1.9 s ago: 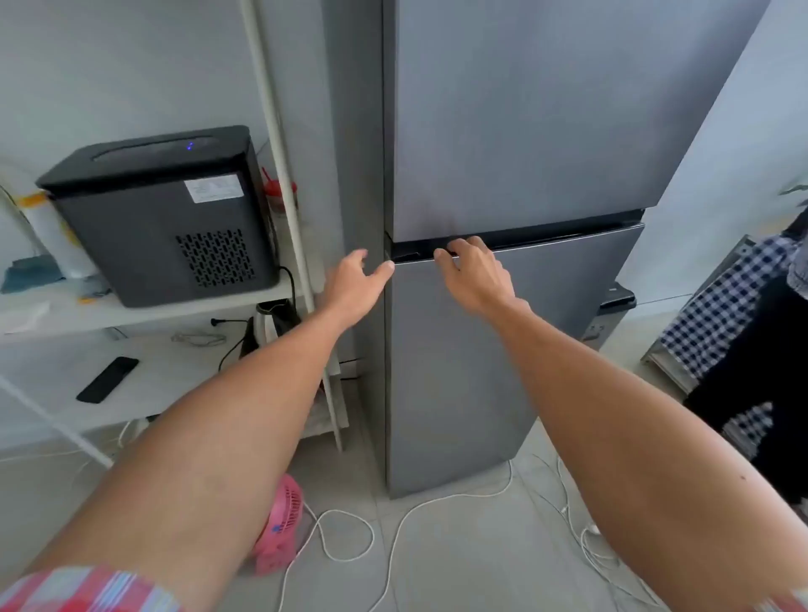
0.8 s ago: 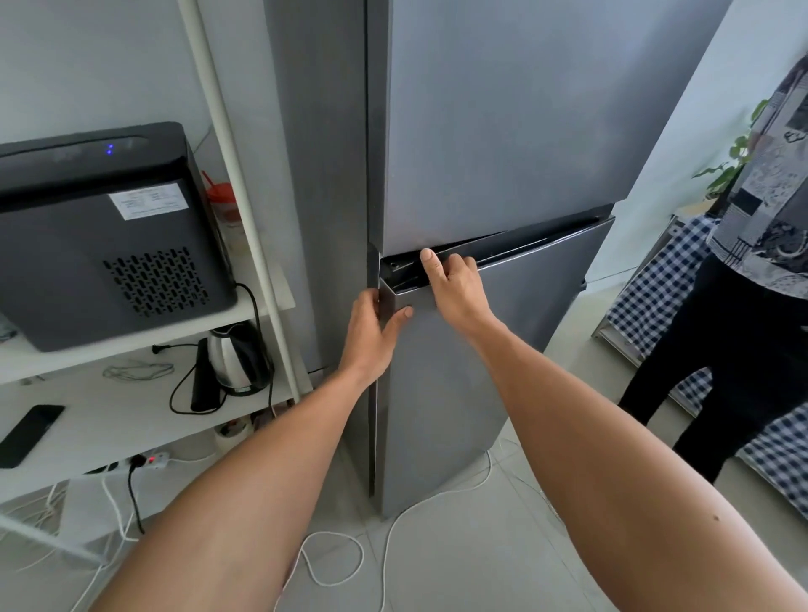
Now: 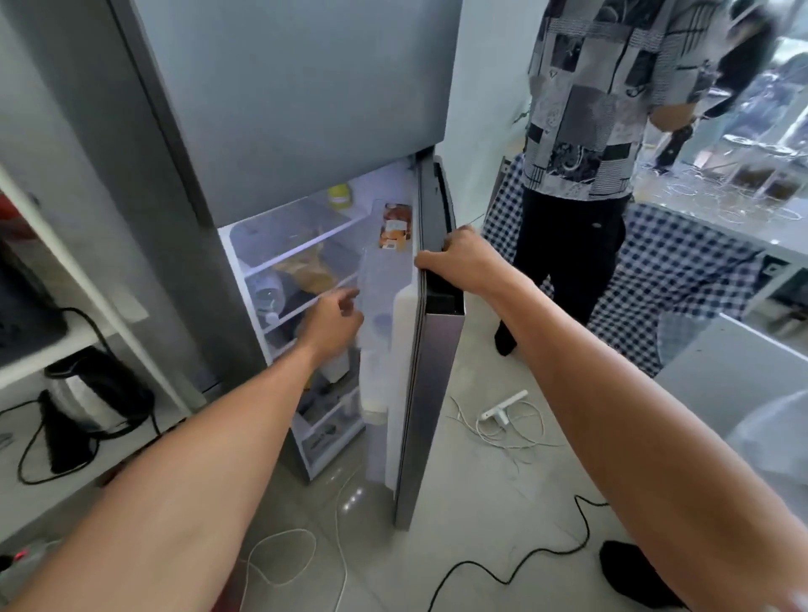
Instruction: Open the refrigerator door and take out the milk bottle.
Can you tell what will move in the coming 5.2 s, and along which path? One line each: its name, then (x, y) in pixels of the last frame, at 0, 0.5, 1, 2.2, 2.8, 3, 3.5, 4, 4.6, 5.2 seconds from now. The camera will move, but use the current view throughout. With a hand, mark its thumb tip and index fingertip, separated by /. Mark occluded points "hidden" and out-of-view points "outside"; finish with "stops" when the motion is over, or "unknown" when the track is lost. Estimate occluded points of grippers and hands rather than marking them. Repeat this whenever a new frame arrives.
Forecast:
gray lower refrigerator door: (419, 347) (477, 330) (484, 316) (477, 302) (460, 329) (446, 339) (382, 343) (368, 333) (357, 320) (366, 329)
white plastic milk bottle: (381, 366) (381, 366) (381, 366) (481, 352) (421, 356) (369, 354) (269, 348) (216, 346) (213, 335) (255, 316)
blue bottle cap: (383, 324) (383, 324) (383, 324) (455, 311) (414, 298) (361, 293) (243, 283) (177, 278) (174, 264) (220, 239)
left hand: (360, 314)/(358, 292) (499, 320)/(487, 318) (510, 316)/(509, 299) (449, 304)/(466, 336) (399, 303)/(412, 334) (341, 300)/(353, 327) (223, 292)/(244, 332) (159, 299)/(173, 337) (159, 285)/(165, 322) (205, 250)/(206, 295)
right hand: (417, 259)/(442, 268) (577, 251)/(583, 262) (619, 238)/(617, 247) (613, 239)/(614, 243) (555, 264)/(562, 273) (491, 282)/(506, 292) (345, 303)/(362, 274) (289, 284)/(276, 247) (297, 287)/(253, 234) (297, 309)/(288, 344)

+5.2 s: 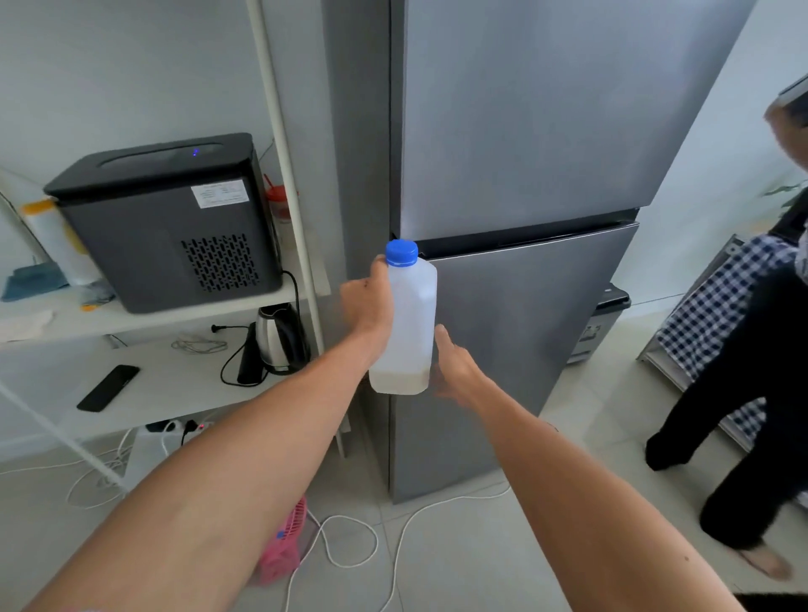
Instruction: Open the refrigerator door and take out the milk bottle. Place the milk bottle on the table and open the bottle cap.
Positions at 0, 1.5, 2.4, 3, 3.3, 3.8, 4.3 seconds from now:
white plastic milk bottle: (404, 323) outside hidden hidden hidden hidden hidden
right hand: (439, 330)/(421, 357) outside unknown

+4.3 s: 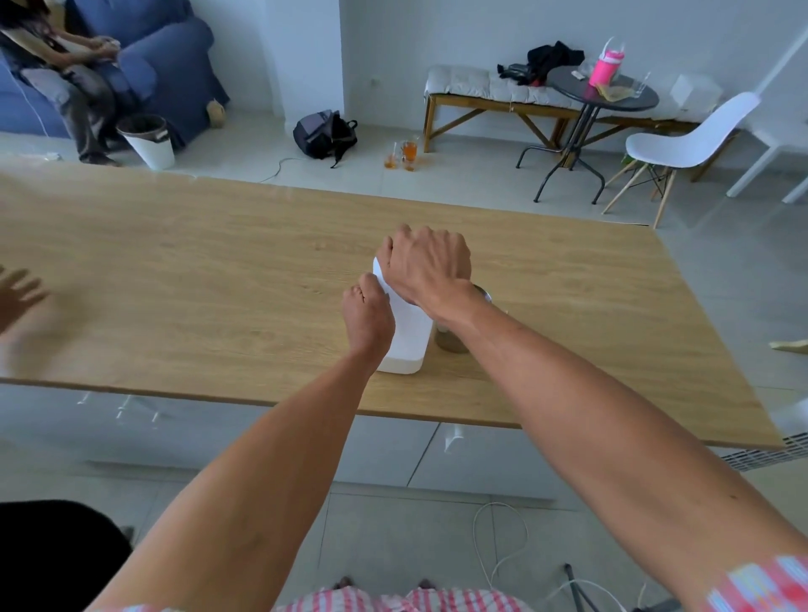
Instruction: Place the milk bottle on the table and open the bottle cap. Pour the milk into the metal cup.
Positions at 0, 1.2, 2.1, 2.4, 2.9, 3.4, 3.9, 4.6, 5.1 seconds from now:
blue bottle cap: hidden (405, 254) (407, 264) (427, 226) (501, 264) (468, 367) (454, 372) stops
right hand: (392, 235)/(411, 253) (392, 261)/(393, 234) (414, 270)/(396, 258) (424, 234)/(408, 230) (482, 273)/(490, 264) (453, 375)/(464, 367) (438, 378)/(457, 364) (505, 308)/(493, 311) (487, 329)/(480, 333)

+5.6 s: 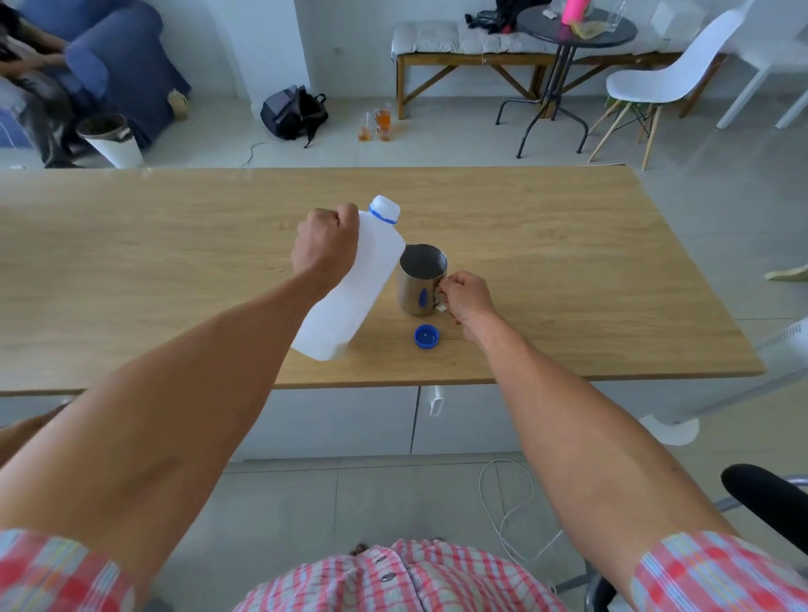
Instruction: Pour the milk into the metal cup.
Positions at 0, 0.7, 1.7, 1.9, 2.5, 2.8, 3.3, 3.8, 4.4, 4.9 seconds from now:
white plastic milk bottle: (353, 283) (356, 301) (358, 294) (358, 293) (357, 293) (357, 291) stops
left hand: (340, 212)/(332, 238) (375, 238)/(364, 260) (383, 235)/(375, 257) (383, 237)/(377, 254) (383, 236)/(376, 254) (383, 236)/(378, 253) stops

